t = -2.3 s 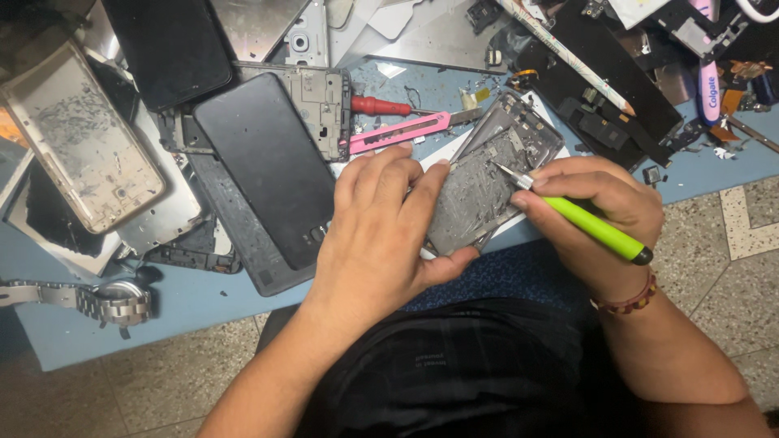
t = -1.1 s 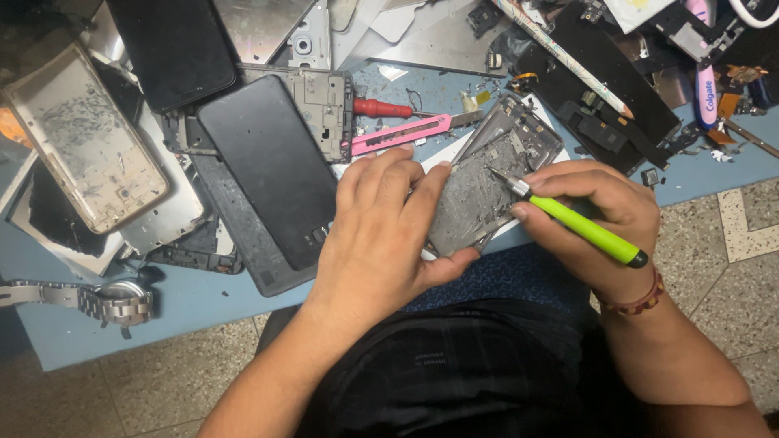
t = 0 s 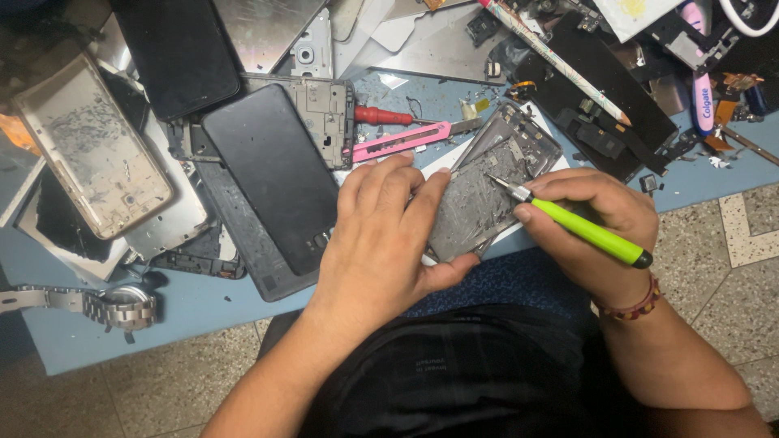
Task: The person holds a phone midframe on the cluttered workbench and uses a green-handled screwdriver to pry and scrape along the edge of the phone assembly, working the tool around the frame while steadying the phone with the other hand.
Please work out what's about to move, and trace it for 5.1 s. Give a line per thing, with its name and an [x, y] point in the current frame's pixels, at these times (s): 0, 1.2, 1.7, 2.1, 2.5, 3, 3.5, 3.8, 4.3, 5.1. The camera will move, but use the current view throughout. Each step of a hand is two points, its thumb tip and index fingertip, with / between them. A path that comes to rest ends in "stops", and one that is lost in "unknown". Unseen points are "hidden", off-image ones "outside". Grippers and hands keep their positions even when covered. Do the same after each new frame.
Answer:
right hand: [521, 208]/[542, 193] [518, 211]/[535, 197] [521, 207]/[540, 192] [526, 206]/[545, 190] [525, 204]/[544, 189] [525, 204]/[541, 189] [524, 206]/[542, 189] [525, 206]/[543, 189] [527, 207]/[549, 188] [532, 208]/[559, 195]

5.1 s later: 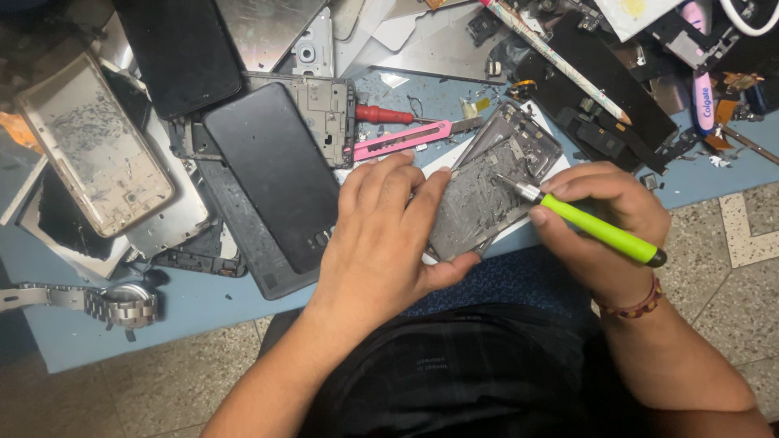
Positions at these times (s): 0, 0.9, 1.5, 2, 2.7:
green-handled screwdriver: [589, 224] [569, 227] [566, 222] stops
right hand: [533, 207]/[559, 194] [520, 210]/[542, 200] [518, 205]/[542, 198] [514, 212]/[537, 204] [513, 205]/[538, 196]

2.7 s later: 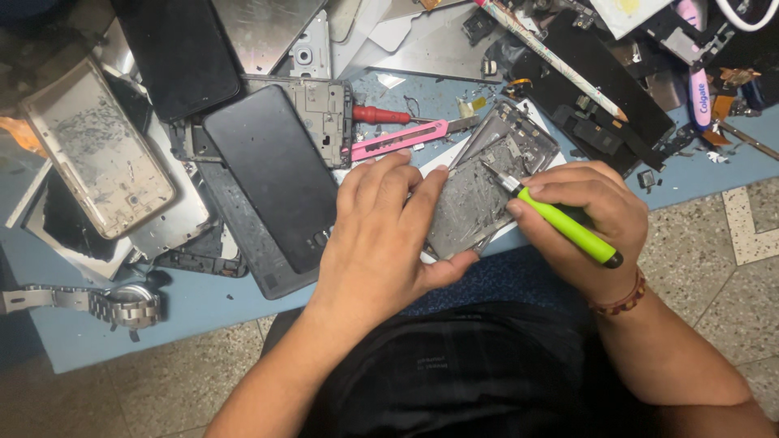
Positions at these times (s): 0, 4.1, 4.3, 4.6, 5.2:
green-handled screwdriver: [560, 221] [539, 226] [539, 224] [546, 221] [552, 223]
right hand: [513, 204]/[537, 193] [496, 209]/[520, 199] [499, 207]/[523, 197] [505, 207]/[528, 195] [509, 207]/[533, 195]

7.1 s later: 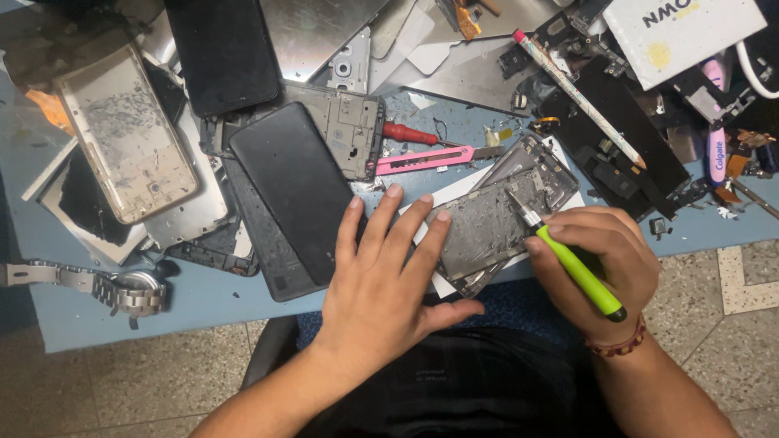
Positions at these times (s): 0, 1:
green-handled screwdriver: [572, 264] [557, 296]
right hand: [530, 236]/[556, 230] [512, 273]/[535, 264]

